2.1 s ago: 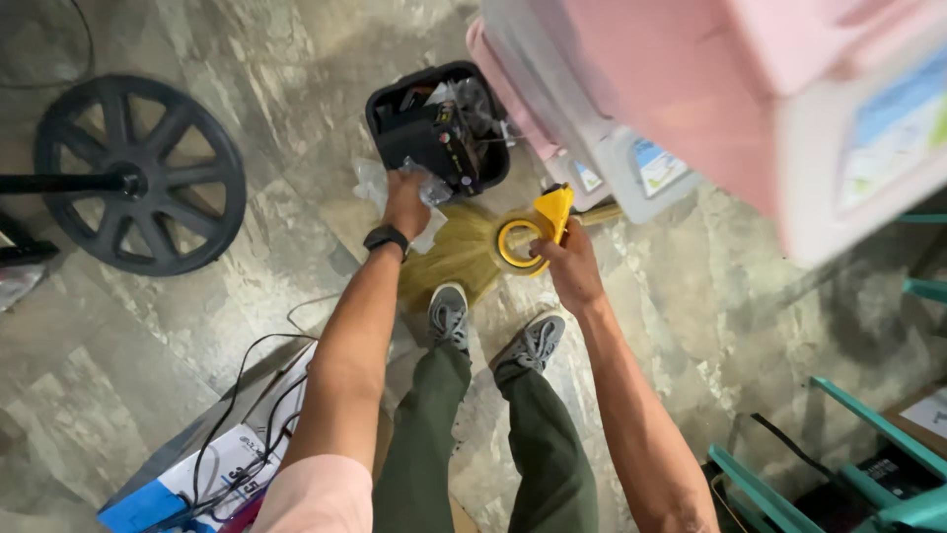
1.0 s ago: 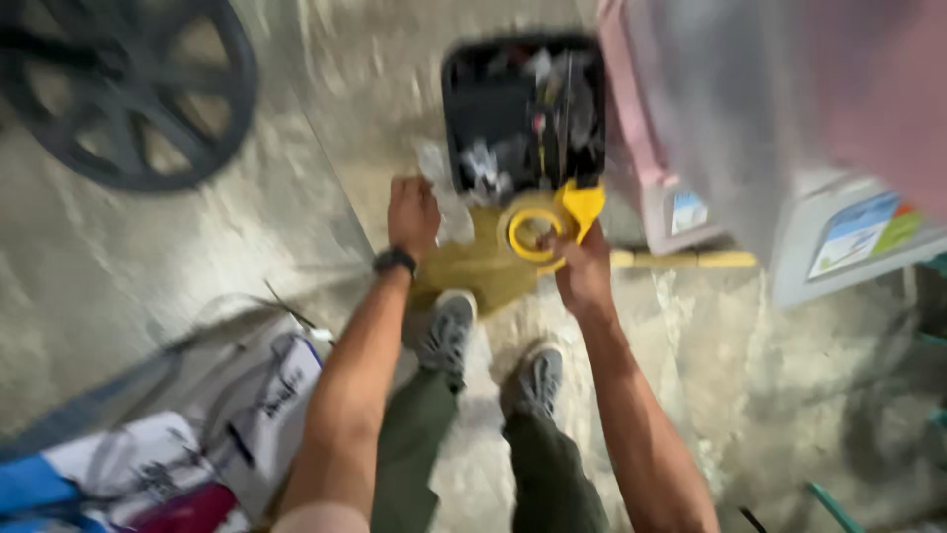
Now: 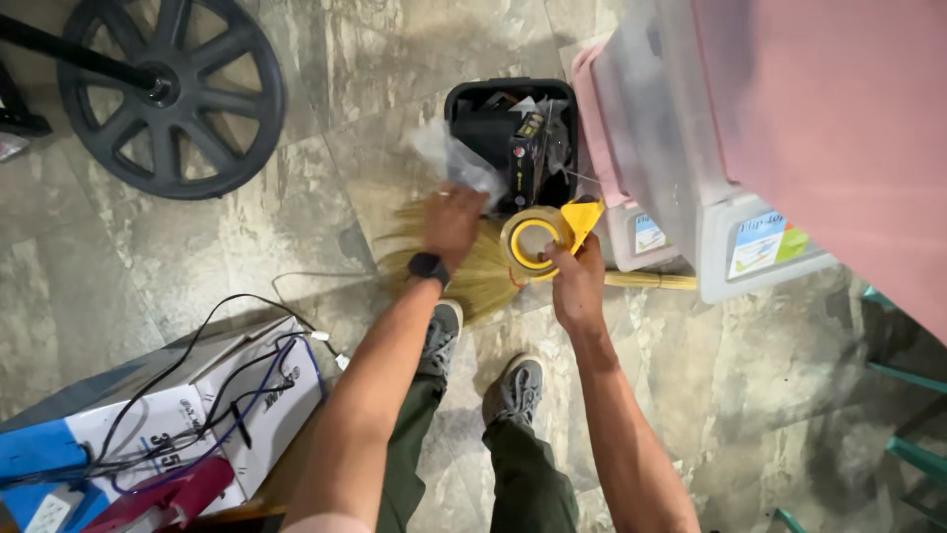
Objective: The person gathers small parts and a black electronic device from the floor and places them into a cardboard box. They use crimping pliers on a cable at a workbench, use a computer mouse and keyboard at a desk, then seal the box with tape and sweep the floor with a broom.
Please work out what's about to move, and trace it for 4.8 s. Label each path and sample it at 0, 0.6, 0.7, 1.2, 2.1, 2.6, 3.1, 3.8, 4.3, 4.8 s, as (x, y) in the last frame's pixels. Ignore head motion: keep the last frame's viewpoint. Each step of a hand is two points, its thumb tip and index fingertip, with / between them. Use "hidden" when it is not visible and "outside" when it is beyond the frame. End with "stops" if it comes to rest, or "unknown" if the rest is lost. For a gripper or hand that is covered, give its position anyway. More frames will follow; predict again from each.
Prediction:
yellow tape dispenser with clear tape: (545, 238) (540, 238) (534, 242) (299, 358) outside outside outside outside outside outside
clear plastic bag: (456, 160) (471, 182) (453, 203) hidden hidden hidden hidden hidden hidden hidden
left hand: (482, 204)/(489, 186) (500, 200)/(493, 205) (485, 191)/(486, 189) (280, 388)/(249, 330) outside outside outside outside outside outside
right hand: (550, 247)/(559, 223) (548, 239)/(554, 210) (545, 247)/(547, 213) (307, 343)/(274, 300) outside outside outside outside outside outside

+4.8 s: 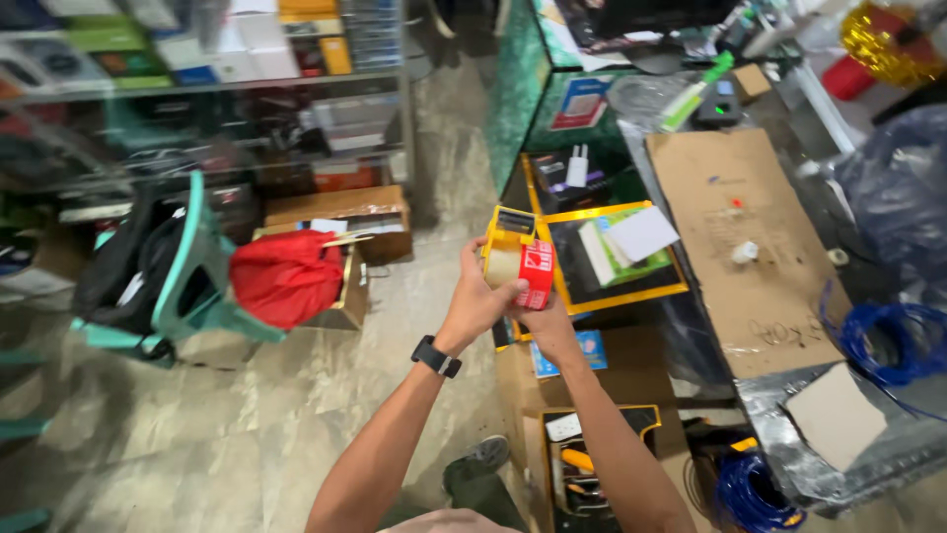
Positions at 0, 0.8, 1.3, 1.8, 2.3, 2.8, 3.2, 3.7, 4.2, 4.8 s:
yellow tape dispenser with clear tape: (507, 255) (93, 360) (34, 362) outside outside outside outside outside outside hidden
red printed tape roll: (536, 274) (160, 341) (99, 339) outside outside outside outside outside hidden hidden
left hand: (524, 285)/(491, 241) (151, 369)/(87, 362) (87, 373)/(26, 362) outside outside outside outside outside outside outside
right hand: (507, 309)/(506, 299) (172, 373)/(181, 304) (61, 376)/(83, 350) (27, 356)/(26, 347) outside outside outside outside outside outside

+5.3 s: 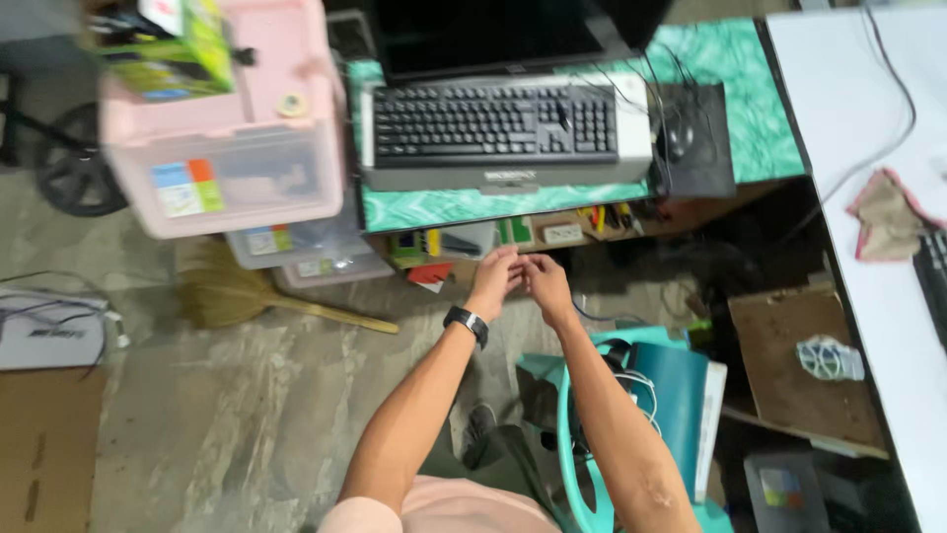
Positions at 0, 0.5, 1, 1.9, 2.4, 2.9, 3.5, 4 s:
straw broom: (272, 298) (272, 298) (272, 298) (272, 298) (265, 309) (245, 315) (182, 392) (185, 523)
left hand: (515, 240)/(521, 233) (399, 256)/(404, 240) (255, 252)/(257, 242) (249, 332)/(251, 326) (265, 346)/(266, 343) (264, 360)/(267, 358) (187, 397)/(201, 383) (134, 514)/(145, 492)
right hand: (520, 252)/(514, 252) (425, 264)/(419, 256) (285, 258)/(277, 249) (251, 330)/(249, 329) (291, 351)/(291, 345) (280, 363)/(269, 358) (183, 401)/(182, 399) (140, 521)/(149, 507)

